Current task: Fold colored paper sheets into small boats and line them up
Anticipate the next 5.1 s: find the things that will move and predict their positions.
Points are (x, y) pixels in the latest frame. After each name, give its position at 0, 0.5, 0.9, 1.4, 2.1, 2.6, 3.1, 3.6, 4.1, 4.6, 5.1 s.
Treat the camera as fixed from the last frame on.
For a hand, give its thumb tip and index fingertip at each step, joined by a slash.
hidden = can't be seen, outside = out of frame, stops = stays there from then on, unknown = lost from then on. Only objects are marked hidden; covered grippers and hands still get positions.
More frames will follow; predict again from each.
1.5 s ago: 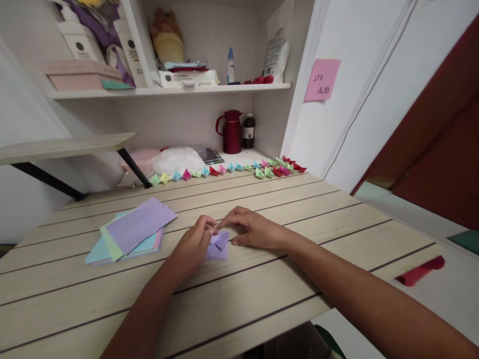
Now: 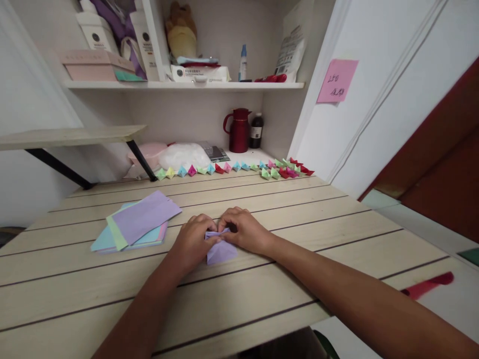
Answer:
folded purple paper: (220, 247) (216, 214) (221, 211) (221, 219) (226, 234) (228, 228) (227, 230) (227, 230) (229, 232) (232, 210) (223, 217)
left hand: (218, 238)/(218, 236) (213, 210)/(209, 215) (216, 209)/(213, 213) (210, 221)/(214, 221) (235, 252)/(232, 237) (222, 230)/(217, 235) (219, 233)/(217, 231) (220, 235)/(225, 225) (225, 239)/(221, 236) (223, 228)/(210, 205) (224, 222)/(228, 223)
right hand: (221, 236)/(220, 233) (218, 231)/(219, 211) (219, 224)/(223, 212) (237, 217)/(232, 220) (241, 237)/(235, 235) (235, 229)/(241, 230) (238, 231)/(231, 220) (233, 234)/(233, 225) (232, 240)/(228, 225) (235, 211)/(239, 210) (232, 216)/(231, 217)

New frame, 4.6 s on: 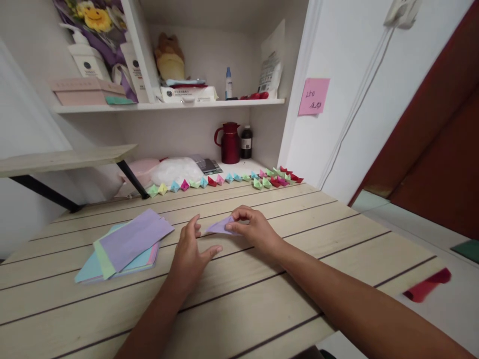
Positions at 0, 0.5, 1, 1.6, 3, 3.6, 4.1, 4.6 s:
folded purple paper: (224, 226) (215, 235) (220, 238) (227, 234) (216, 239) (198, 231) (191, 231) (200, 234)
left hand: (217, 245)/(203, 222) (216, 240)/(220, 240) (219, 241)/(221, 248) (224, 239)/(225, 236) (215, 242)/(220, 242) (196, 236)/(199, 230) (193, 233)/(196, 234) (202, 239)/(207, 235)
right hand: (227, 227)/(232, 226) (223, 234)/(223, 234) (223, 233)/(227, 234) (226, 223)/(229, 230) (219, 228)/(218, 216) (214, 239)/(217, 231) (211, 245)/(203, 237) (209, 249)/(203, 231)

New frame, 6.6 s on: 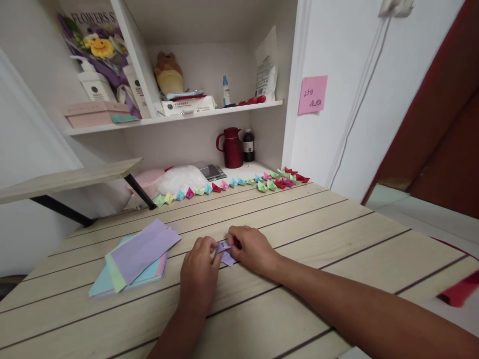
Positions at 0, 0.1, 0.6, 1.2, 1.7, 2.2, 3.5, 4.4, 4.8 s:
folded purple paper: (225, 252) (226, 254) (234, 259) (237, 265) (226, 260) (219, 247) (216, 241) (221, 248) (221, 255)
left hand: (215, 254)/(216, 250) (217, 256)/(222, 251) (218, 265)/(234, 259) (224, 268)/(239, 264) (226, 255)/(225, 262) (219, 243)/(219, 249) (218, 243)/(214, 234) (220, 240)/(222, 252) (221, 242)/(221, 252)
right hand: (234, 252)/(232, 248) (234, 253)/(231, 249) (240, 256)/(234, 248) (237, 251)/(232, 255) (226, 244)/(227, 246) (219, 244)/(226, 248) (225, 241)/(224, 247) (217, 267)/(222, 259) (224, 247)/(229, 251)

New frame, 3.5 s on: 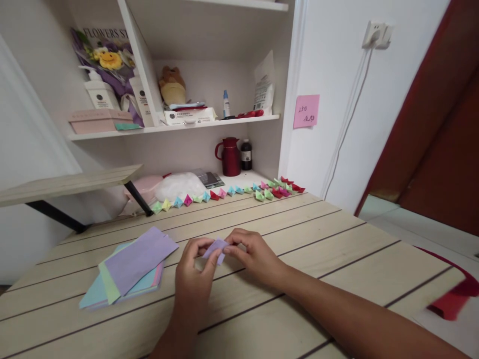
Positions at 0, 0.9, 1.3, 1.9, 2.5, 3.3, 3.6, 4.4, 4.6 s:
folded purple paper: (216, 249) (221, 257) (220, 263) (224, 267) (227, 268) (221, 266) (225, 266) (223, 269) (224, 270)
left hand: (218, 251)/(214, 242) (220, 248)/(222, 261) (222, 250)/(221, 261) (217, 259)/(213, 254) (224, 280)/(229, 268) (218, 273)/(221, 262) (218, 274)/(228, 269) (213, 268)/(218, 271) (212, 267)/(216, 275)
right hand: (225, 249)/(224, 256) (217, 276)/(222, 268) (223, 255)/(228, 260) (231, 265)/(234, 257) (239, 277)/(229, 266) (230, 270)/(228, 265) (232, 271)/(228, 265) (225, 262)/(225, 263) (223, 261)/(227, 263)

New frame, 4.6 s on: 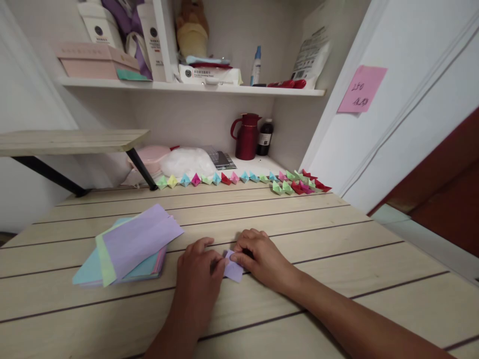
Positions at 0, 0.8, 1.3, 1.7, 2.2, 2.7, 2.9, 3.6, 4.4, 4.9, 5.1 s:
folded purple paper: (233, 266) (230, 272) (229, 273) (229, 274) (227, 270) (239, 261) (239, 263) (238, 258) stops
left hand: (220, 261)/(223, 270) (220, 259)/(220, 267) (220, 259)/(220, 267) (220, 259)/(219, 266) (208, 260)/(228, 252) (213, 271)/(233, 258) (214, 272)/(233, 257) (230, 276)/(233, 255) (226, 262)/(231, 248) (228, 256)/(229, 247) (232, 254)/(232, 245)
right hand: (233, 257)/(238, 259) (234, 247)/(236, 253) (230, 266)/(234, 262) (231, 265)/(230, 260) (232, 264)/(230, 259) (243, 253)/(233, 247) (244, 259)/(231, 254) (239, 257)/(229, 246) (241, 256)/(238, 245) (241, 253)/(243, 246) (242, 253)/(242, 246)

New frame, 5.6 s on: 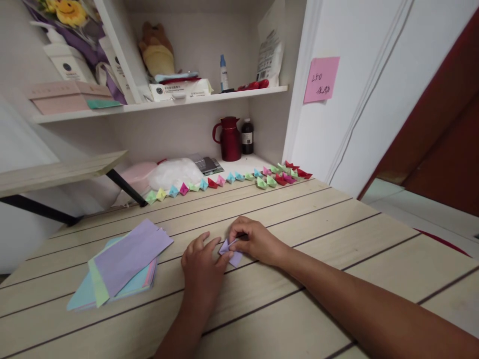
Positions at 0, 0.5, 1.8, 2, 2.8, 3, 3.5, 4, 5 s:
folded purple paper: (232, 253) (234, 256) (227, 229) (224, 233) (230, 240) (230, 245) (230, 259) (227, 254) (236, 255)
left hand: (225, 252)/(220, 242) (221, 250)/(225, 252) (229, 245)/(221, 237) (222, 243)/(220, 240) (217, 245)/(224, 246) (218, 247)/(225, 251) (218, 260)/(228, 259) (222, 267)/(229, 260) (214, 262)/(224, 255)
right hand: (231, 249)/(230, 246) (232, 250)/(224, 239) (234, 226)/(236, 227) (228, 238)/(231, 236) (234, 238)/(230, 239) (233, 245)/(229, 245) (242, 263)/(227, 252) (239, 258)/(234, 257) (238, 262)/(227, 248)

